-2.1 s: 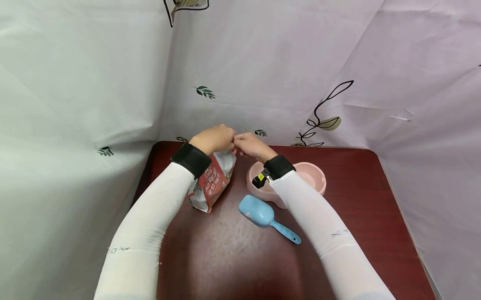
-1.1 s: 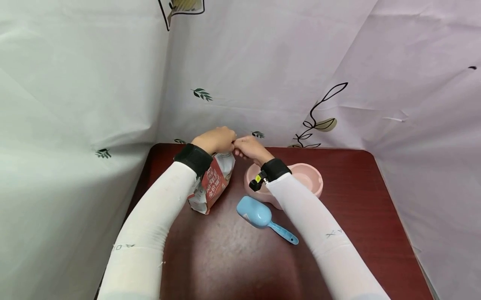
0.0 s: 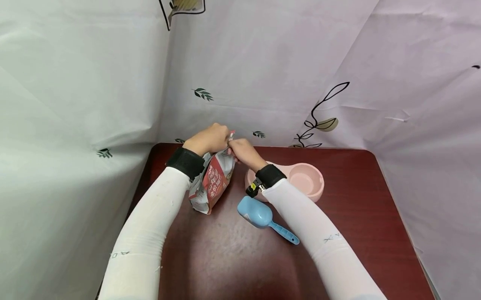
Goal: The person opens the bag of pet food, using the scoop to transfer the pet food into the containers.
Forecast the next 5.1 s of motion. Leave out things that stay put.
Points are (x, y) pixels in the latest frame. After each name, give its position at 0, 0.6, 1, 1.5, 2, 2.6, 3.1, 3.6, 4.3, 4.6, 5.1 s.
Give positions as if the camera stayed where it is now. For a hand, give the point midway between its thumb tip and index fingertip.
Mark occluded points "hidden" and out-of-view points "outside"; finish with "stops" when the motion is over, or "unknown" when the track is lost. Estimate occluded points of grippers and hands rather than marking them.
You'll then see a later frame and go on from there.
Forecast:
left hand: (226, 142) (225, 142) (225, 142) (225, 142) (221, 148) (218, 149) (209, 147) (207, 145) (205, 156) (204, 159) (201, 156)
right hand: (229, 147) (231, 147) (232, 145) (227, 146) (226, 149) (224, 151) (227, 153) (233, 155) (227, 160) (236, 165) (243, 173)

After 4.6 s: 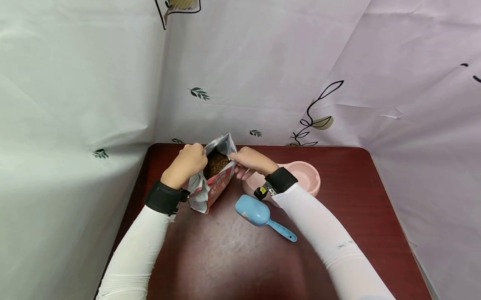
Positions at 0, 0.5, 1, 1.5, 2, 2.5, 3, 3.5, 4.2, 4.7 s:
red and white pet food bag: (212, 174) (214, 175) (212, 172) (209, 163) (208, 166) stops
left hand: (202, 157) (198, 155) (198, 150) (199, 150) (220, 160) stops
right hand: (233, 164) (240, 172) (232, 167) (226, 169) (234, 189) (228, 195) (235, 198) (269, 197) (278, 228) (275, 228)

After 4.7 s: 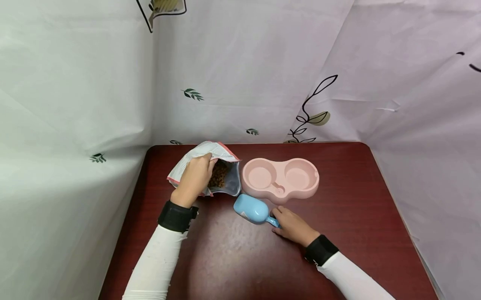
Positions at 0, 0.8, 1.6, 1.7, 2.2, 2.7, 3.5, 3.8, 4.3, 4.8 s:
blue plastic scoop: (259, 212) (260, 209) (266, 195) (267, 193) (268, 187) (252, 186) (239, 180) (233, 180) (227, 181) (226, 180)
right hand: (273, 226) (275, 221) (281, 207) (282, 207) (286, 202) (272, 197) (255, 188) (248, 187) (239, 188) (236, 188)

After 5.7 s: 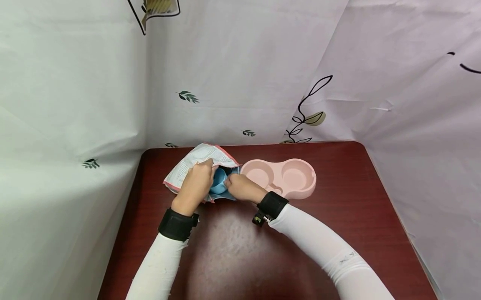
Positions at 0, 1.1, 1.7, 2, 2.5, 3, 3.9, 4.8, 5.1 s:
blue plastic scoop: (219, 181) (219, 179) (221, 177) (223, 178) (228, 179) (241, 180) (275, 177) (277, 175) (276, 173)
scoopful of brown kibble: hidden (215, 177) (216, 174) (218, 176) (221, 175) (234, 177) (266, 176) (252, 177) (250, 175)
left hand: (215, 168) (213, 163) (210, 162) (210, 159) stops
right hand: (227, 187) (226, 186) (233, 186) (237, 188) (246, 189) (260, 190) (294, 185) (288, 177) (287, 176)

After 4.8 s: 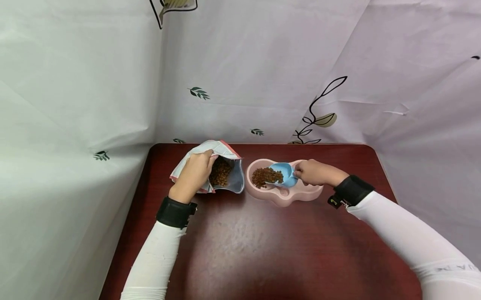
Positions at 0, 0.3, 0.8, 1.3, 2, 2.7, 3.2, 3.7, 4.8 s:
blue plastic scoop: (286, 175) (285, 173) (284, 171) (281, 170) (260, 181) (249, 180) (237, 178) hidden (226, 179)
right hand: (297, 178) (296, 177) (296, 175) (300, 176) (284, 188) (267, 187) (254, 184) unknown

